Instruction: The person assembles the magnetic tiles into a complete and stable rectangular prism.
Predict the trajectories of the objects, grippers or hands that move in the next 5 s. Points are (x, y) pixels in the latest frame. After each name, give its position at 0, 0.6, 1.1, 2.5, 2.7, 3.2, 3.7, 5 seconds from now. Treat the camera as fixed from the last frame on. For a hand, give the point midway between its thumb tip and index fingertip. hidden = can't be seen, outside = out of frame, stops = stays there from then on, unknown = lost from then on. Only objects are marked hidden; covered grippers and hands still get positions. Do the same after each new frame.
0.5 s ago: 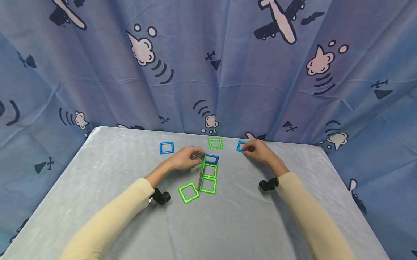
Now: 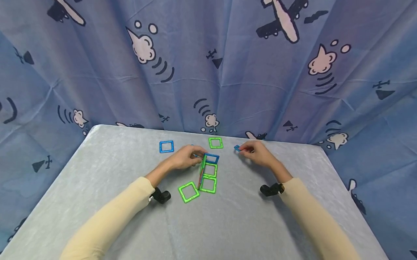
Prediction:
blue square magnetic tile: (238, 149) (230, 157) (226, 162) (221, 169) (220, 169) (218, 168) stops
right hand: (247, 152) (238, 161) (234, 166) (230, 167) (229, 167) (225, 166) stops

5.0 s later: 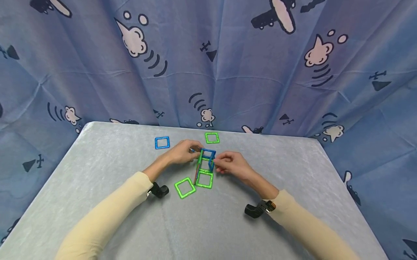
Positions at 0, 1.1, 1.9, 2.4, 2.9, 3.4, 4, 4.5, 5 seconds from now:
right hand: (221, 161) (220, 160) (220, 159) (220, 160) (220, 160) (221, 160) (225, 165) (209, 186) (195, 198)

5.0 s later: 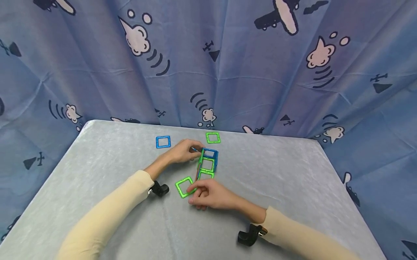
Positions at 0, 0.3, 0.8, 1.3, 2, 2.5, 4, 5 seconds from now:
green square magnetic tile: (186, 187) (186, 187) (185, 187) (184, 188) (189, 192) (191, 193) (220, 176) (214, 173)
right hand: (196, 197) (194, 199) (192, 198) (193, 197) (195, 201) (202, 199) (228, 175) (219, 173)

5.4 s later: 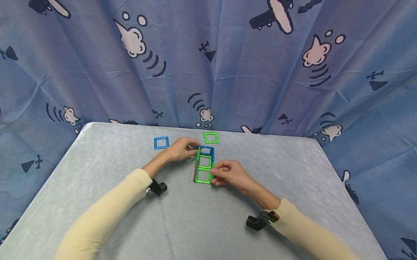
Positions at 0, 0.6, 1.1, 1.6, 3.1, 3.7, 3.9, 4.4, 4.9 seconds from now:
magnetic tile box assembly: (205, 165) (204, 165) (204, 165) (204, 165) (203, 164) (200, 167) (198, 169) (194, 171) (194, 175)
blue square magnetic tile: (213, 157) (213, 157) (213, 157) (213, 157) (210, 155) (204, 156) (200, 158) (193, 160) (189, 165)
green square magnetic tile: (212, 173) (213, 172) (213, 172) (213, 172) (212, 170) (211, 170) (209, 170) (206, 168) (205, 169)
green square magnetic tile: (211, 138) (211, 138) (211, 138) (211, 137) (219, 141) (221, 155) (221, 157) (222, 165) (219, 176)
left hand: (207, 151) (207, 151) (207, 150) (206, 150) (203, 151) (196, 157) (192, 159) (185, 168) (182, 176)
right hand: (218, 172) (231, 154) (228, 148) (220, 142) (230, 142) (232, 155) (233, 158) (234, 163) (226, 176)

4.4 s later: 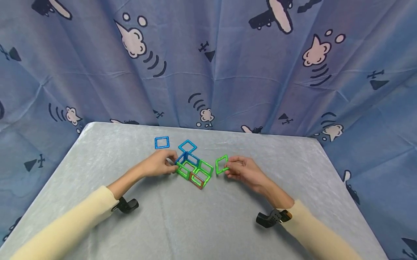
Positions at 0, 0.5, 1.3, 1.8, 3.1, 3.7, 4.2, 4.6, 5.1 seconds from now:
blue square magnetic tile: (193, 160) (189, 164) (186, 168) stops
green square magnetic tile: (222, 165) (219, 176) (212, 177) stops
blue square magnetic tile: (188, 147) (188, 147) (188, 147) (188, 147) (187, 148) (193, 148) (204, 151) (211, 151) (217, 155)
left hand: (185, 167) (182, 176) (181, 184) (183, 184) stops
right hand: (233, 163) (226, 175) (219, 176) (219, 174) (199, 149) (205, 149) (215, 153) (222, 155) (228, 159)

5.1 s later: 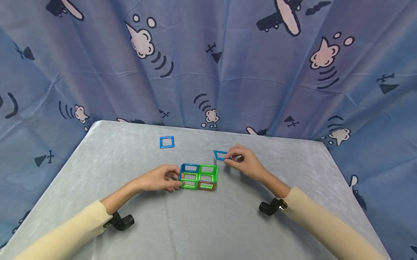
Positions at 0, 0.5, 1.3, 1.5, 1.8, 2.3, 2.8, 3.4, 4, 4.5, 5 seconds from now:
blue square magnetic tile: (222, 155) (221, 162) (208, 171) stops
right hand: (232, 160) (230, 168) (216, 180) (215, 180) (216, 181) (216, 183) (223, 177) (228, 170) (225, 164) (224, 167) (219, 177)

